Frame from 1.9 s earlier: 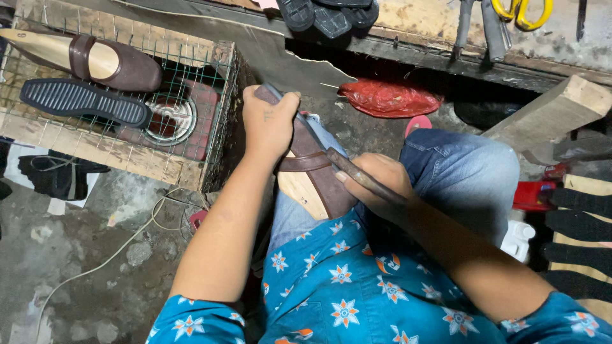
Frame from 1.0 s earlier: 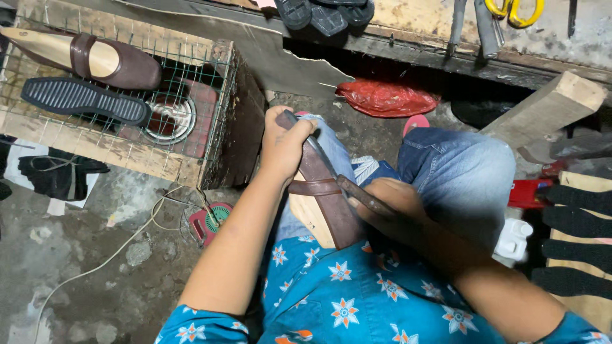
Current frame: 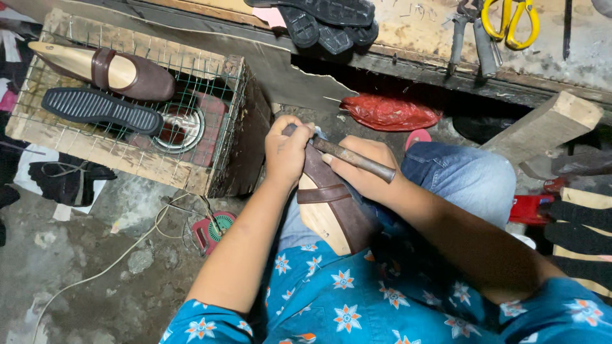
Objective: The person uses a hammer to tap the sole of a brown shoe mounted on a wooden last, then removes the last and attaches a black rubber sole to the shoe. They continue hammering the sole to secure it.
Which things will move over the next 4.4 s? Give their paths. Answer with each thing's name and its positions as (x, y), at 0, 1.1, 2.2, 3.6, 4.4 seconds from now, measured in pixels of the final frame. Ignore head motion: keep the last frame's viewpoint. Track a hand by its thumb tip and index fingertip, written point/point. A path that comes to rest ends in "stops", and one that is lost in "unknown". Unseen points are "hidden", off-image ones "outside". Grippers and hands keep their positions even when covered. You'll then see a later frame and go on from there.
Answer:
brown shoe on wooden last with black sole: (325, 193) (357, 189) stops
cobbler's hammer with wooden handle: (356, 161) (382, 169) (378, 171) (398, 178) (392, 183)
left hand: (310, 128)/(304, 129) (305, 139)/(307, 142) (298, 141)/(310, 145) (314, 143)/(310, 137) (338, 164)/(306, 137)
right hand: (332, 162)/(343, 163) (358, 181)/(356, 171) (363, 181)/(366, 173) (375, 177)/(384, 170) (371, 178)/(387, 174)

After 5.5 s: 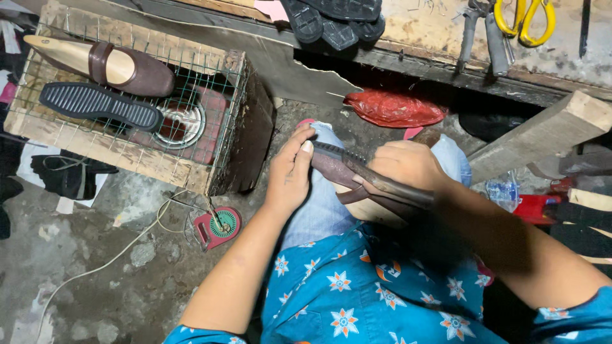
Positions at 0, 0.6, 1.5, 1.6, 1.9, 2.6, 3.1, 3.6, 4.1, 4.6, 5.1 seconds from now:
brown shoe on wooden last with black sole: (354, 185) (358, 185) (415, 199) (408, 200) (391, 189) (404, 188) (360, 170) (344, 144) (336, 127) (342, 143) (338, 156)
cobbler's hammer with wooden handle: (387, 184) (385, 170) (454, 133) (461, 170) (456, 224) (496, 188) (475, 227) (463, 190) (431, 150) (436, 168) (438, 183)
left hand: (308, 147)/(312, 133) (330, 151)/(319, 133) (397, 184)/(369, 134) (382, 169)/(367, 134) (352, 145)/(367, 134) (433, 212)/(399, 145) (375, 196)/(367, 140) (361, 173)/(352, 111) (351, 152)/(341, 90) (366, 164)/(350, 112) (356, 170)/(346, 127)
right hand: (366, 186)/(374, 179) (361, 170)/(365, 157) (410, 133)/(428, 115) (416, 169)/(428, 152) (416, 219)/(430, 214) (450, 182)/(450, 163) (422, 236)/(427, 215) (400, 192)/(421, 176) (403, 160)/(418, 137) (396, 186)/(420, 169) (382, 195)/(401, 190)

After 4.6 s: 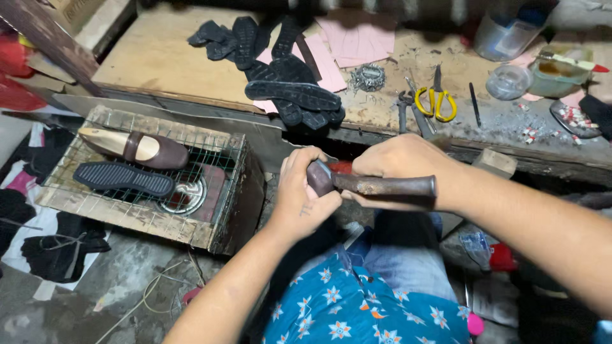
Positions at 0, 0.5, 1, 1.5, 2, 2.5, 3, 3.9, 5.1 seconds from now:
brown shoe on wooden last with black sole: (320, 179) (319, 188) (328, 196) (338, 202) (350, 214) (355, 214) (356, 217) (347, 215) (351, 217)
cobbler's hammer with wooden handle: (381, 185) (385, 196) (366, 191) (378, 212) (459, 233) (428, 236) (430, 228) (375, 211) (375, 187)
left hand: (338, 193)/(323, 158) (332, 198)/(322, 167) (340, 204)/(323, 159) (356, 225)/(332, 172) (387, 244)/(377, 209) (392, 243)/(385, 208) (360, 235)/(343, 198) (358, 234)/(341, 199) (323, 182)/(309, 189)
right hand: (358, 199)/(371, 188) (350, 208)/(364, 206) (336, 195)/(346, 193) (352, 224)/(352, 200) (430, 238)/(442, 240) (404, 236)/(418, 236) (409, 234)/(421, 235) (366, 219)/(377, 213) (359, 200)/(366, 200)

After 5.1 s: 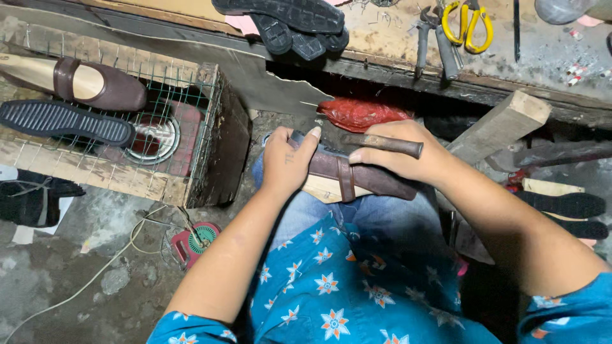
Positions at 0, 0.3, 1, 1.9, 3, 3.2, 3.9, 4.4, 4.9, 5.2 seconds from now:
brown shoe on wooden last with black sole: (349, 176) (351, 179) (346, 176) (349, 178) (350, 164) (355, 161) (357, 167) (356, 164) (361, 165) (363, 165)
cobbler's hammer with wooden handle: (382, 143) (396, 147) (368, 112) (392, 129) (391, 178) (472, 161) (572, 200) (406, 199) (419, 185) (362, 187)
left hand: (317, 133)/(300, 141) (321, 143)/(303, 145) (314, 142)/(297, 141) (315, 144)/(298, 142) (318, 155)/(307, 146) (317, 154)/(308, 148) (316, 160)/(304, 148) (315, 156)/(307, 148) (314, 157)/(316, 148) (301, 147)/(314, 147)
right hand: (362, 160)/(370, 159) (370, 162)/(371, 158) (345, 142)/(359, 151) (363, 152)/(385, 164) (400, 212)/(405, 184) (444, 212)/(446, 175) (482, 220)/(487, 182) (392, 218)/(401, 208) (418, 226)/(427, 221) (367, 210)/(376, 202)

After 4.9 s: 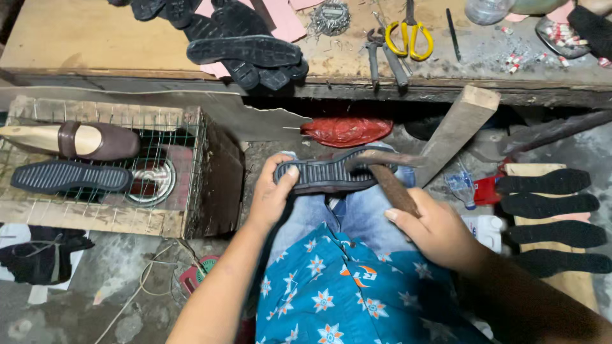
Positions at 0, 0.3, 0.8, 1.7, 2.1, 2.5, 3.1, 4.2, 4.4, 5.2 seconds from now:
brown shoe on wooden last with black sole: (335, 172) (338, 173) (322, 163) (259, 144) (287, 155) (272, 158) (267, 165) (264, 165) (258, 165) (254, 161)
cobbler's hammer with wooden handle: (390, 182) (336, 191) (350, 68) (286, 43) stops
left hand: (291, 172)/(293, 164) (279, 165)/(292, 163) (306, 176)/(288, 147) (275, 168)/(222, 113) (248, 180)/(275, 196) (238, 153)/(265, 142) (232, 174)/(272, 170) (223, 181)/(258, 187) (218, 179)/(252, 186) (225, 176)/(198, 143)
right hand: (397, 220)/(406, 215) (346, 211)/(354, 203) (371, 94)/(375, 70) (285, 176)/(267, 113) (309, 160)/(288, 114) (319, 180)/(293, 116) (290, 167)/(263, 117) (295, 174)/(273, 120) (297, 172)/(276, 115) (281, 180)/(263, 123)

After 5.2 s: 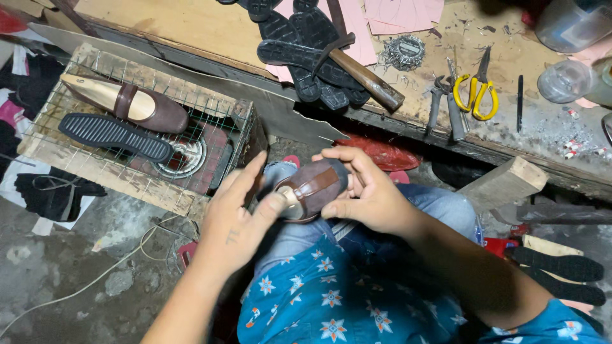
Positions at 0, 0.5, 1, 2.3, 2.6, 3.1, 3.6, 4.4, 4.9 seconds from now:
brown shoe on wooden last with black sole: (311, 189) (313, 160) (316, 158) (307, 182) (307, 189) (299, 178) (307, 208) (312, 228) (302, 218)
cobbler's hammer with wooden handle: (361, 75) (354, 68) (435, 163) (387, 190) (386, 199) (380, 213) (398, 209) (398, 190) (392, 199)
left hand: (284, 201)/(262, 156) (338, 179)/(313, 132) (336, 174)/(326, 131) (320, 199)/(321, 160) (324, 203)/(322, 165) (314, 195)/(312, 156) (316, 228)/(320, 185) (323, 249)/(326, 204) (316, 242)/(314, 188)
right hand: (329, 213)/(327, 153) (368, 104)/(385, 79) (402, 169)/(395, 144) (348, 194)/(343, 173) (345, 205)/(341, 180) (342, 203)/(334, 183) (360, 220)/(352, 196) (365, 226)/(356, 210) (350, 224)/(354, 203)

